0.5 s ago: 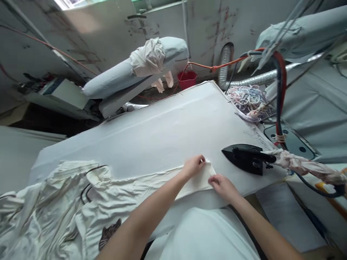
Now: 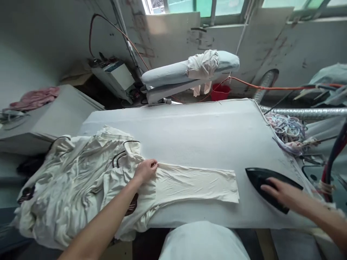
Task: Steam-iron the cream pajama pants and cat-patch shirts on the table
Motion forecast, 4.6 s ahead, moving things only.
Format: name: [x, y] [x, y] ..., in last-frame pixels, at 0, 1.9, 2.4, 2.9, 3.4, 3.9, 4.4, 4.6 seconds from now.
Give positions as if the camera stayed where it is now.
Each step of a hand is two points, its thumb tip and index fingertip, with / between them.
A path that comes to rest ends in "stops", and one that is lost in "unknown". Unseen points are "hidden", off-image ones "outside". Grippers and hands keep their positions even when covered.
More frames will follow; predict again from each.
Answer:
cream cat-patch pajama shirt: [144, 189] [212, 246] [170, 162] [178, 153] [180, 156] [176, 149] [170, 140] [167, 134]
left hand: [156, 164]/[156, 164] [58, 211]/[66, 200] [106, 121]/[123, 124] [141, 159]/[141, 163] [135, 172]/[141, 164] unknown

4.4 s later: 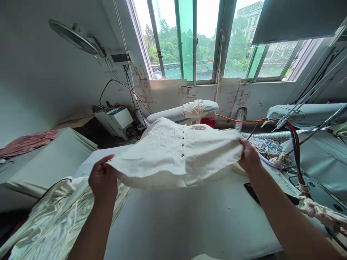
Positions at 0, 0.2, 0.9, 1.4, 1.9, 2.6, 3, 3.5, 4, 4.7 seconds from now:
black steam iron: [255, 194] [255, 194] [255, 194] [255, 194] [255, 194] [255, 194] [255, 194] [255, 194] [279, 213] [263, 227]
cream cat-patch pajama shirt: [183, 165] [182, 160] [183, 182] [185, 184] [186, 185] [195, 178] [190, 176] [188, 179] [188, 174] [189, 179]

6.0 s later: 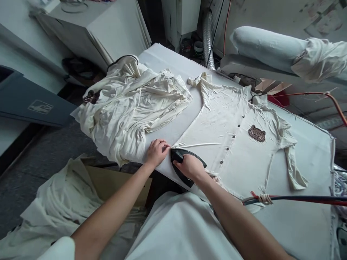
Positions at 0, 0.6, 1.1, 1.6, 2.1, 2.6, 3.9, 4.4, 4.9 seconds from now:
black steam iron: [186, 165] [190, 143] [236, 143] [258, 193] [310, 204] stops
cream cat-patch pajama shirt: [230, 144] [226, 130] [216, 133] [226, 141] [227, 157] [212, 183] [232, 175] [228, 169] [217, 173]
left hand: [169, 147]/[168, 147] [171, 142]/[168, 149] [171, 144]/[169, 152] [178, 140]/[170, 146] [167, 147]/[167, 154] [176, 170]/[183, 164] [241, 134]/[235, 136] [233, 128]/[232, 128] [201, 137]/[201, 135]
right hand: [174, 162]/[180, 164] [183, 133]/[190, 138] [230, 125]/[236, 130] [266, 180]/[264, 188] [255, 198]/[246, 195] [234, 197]/[231, 193] [270, 177]/[271, 174] [262, 157]/[260, 151] [246, 160]/[243, 156]

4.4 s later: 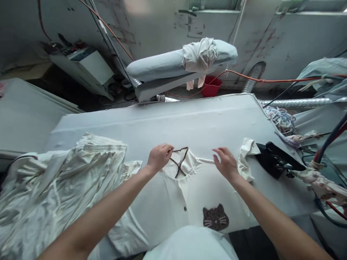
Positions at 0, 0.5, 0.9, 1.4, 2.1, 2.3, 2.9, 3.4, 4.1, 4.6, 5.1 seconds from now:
black steam iron: [276, 160] [276, 160] [276, 160] [276, 160] [276, 160] [276, 160] [276, 160] [276, 160] [255, 178] [192, 190] [220, 170]
cream cat-patch pajama shirt: [187, 199] [181, 210] [181, 212] [179, 208] [167, 203] [182, 206] [197, 204] [197, 201] [183, 206] [171, 213] [184, 203]
left hand: [173, 150]/[174, 148] [151, 180]/[151, 178] [165, 183]/[168, 181] [166, 178]/[168, 170] [148, 171]/[145, 173] [186, 157]/[186, 166] [196, 155]/[197, 160] [201, 156]/[196, 161] [175, 208]/[178, 196] [195, 154]/[193, 157] [190, 154]/[191, 153]
right hand: [213, 155]/[210, 149] [204, 166]/[201, 164] [194, 170]/[194, 172] [191, 174]/[186, 163] [159, 166]/[158, 171] [196, 171]/[189, 165] [206, 166]/[202, 157] [234, 165]/[237, 166] [238, 178]/[245, 184] [178, 208]/[186, 202] [207, 159]/[213, 163]

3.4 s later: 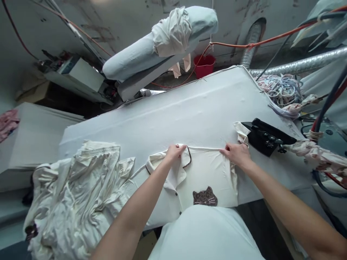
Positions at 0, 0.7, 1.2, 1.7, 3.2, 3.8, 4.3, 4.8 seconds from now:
black steam iron: [266, 137] [237, 162] [181, 179] [207, 157] [160, 179] [143, 175] [144, 172] [191, 145]
cream cat-patch pajama shirt: [182, 188] [171, 193] [163, 199] [174, 190] [148, 198] [152, 206] [150, 200] [170, 191]
left hand: [187, 145]/[182, 151] [163, 195]/[167, 185] [180, 144]/[179, 148] [177, 145]/[178, 144] [146, 158]/[148, 158] [113, 193]/[111, 203] [126, 165]/[132, 166] [150, 152]/[150, 157]
right hand: [222, 150]/[226, 150] [215, 164]/[224, 169] [164, 196]/[173, 190] [189, 148]/[197, 151] [140, 179]/[150, 181] [126, 189]/[135, 180] [120, 194]/[132, 183] [173, 137]/[184, 145]

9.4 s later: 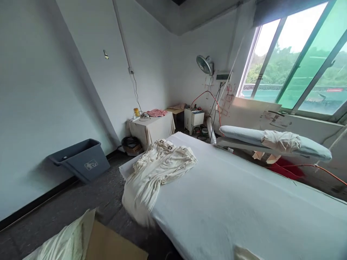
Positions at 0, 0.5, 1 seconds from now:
cream cat-patch pajama shirt: hidden [190, 249] [181, 196]

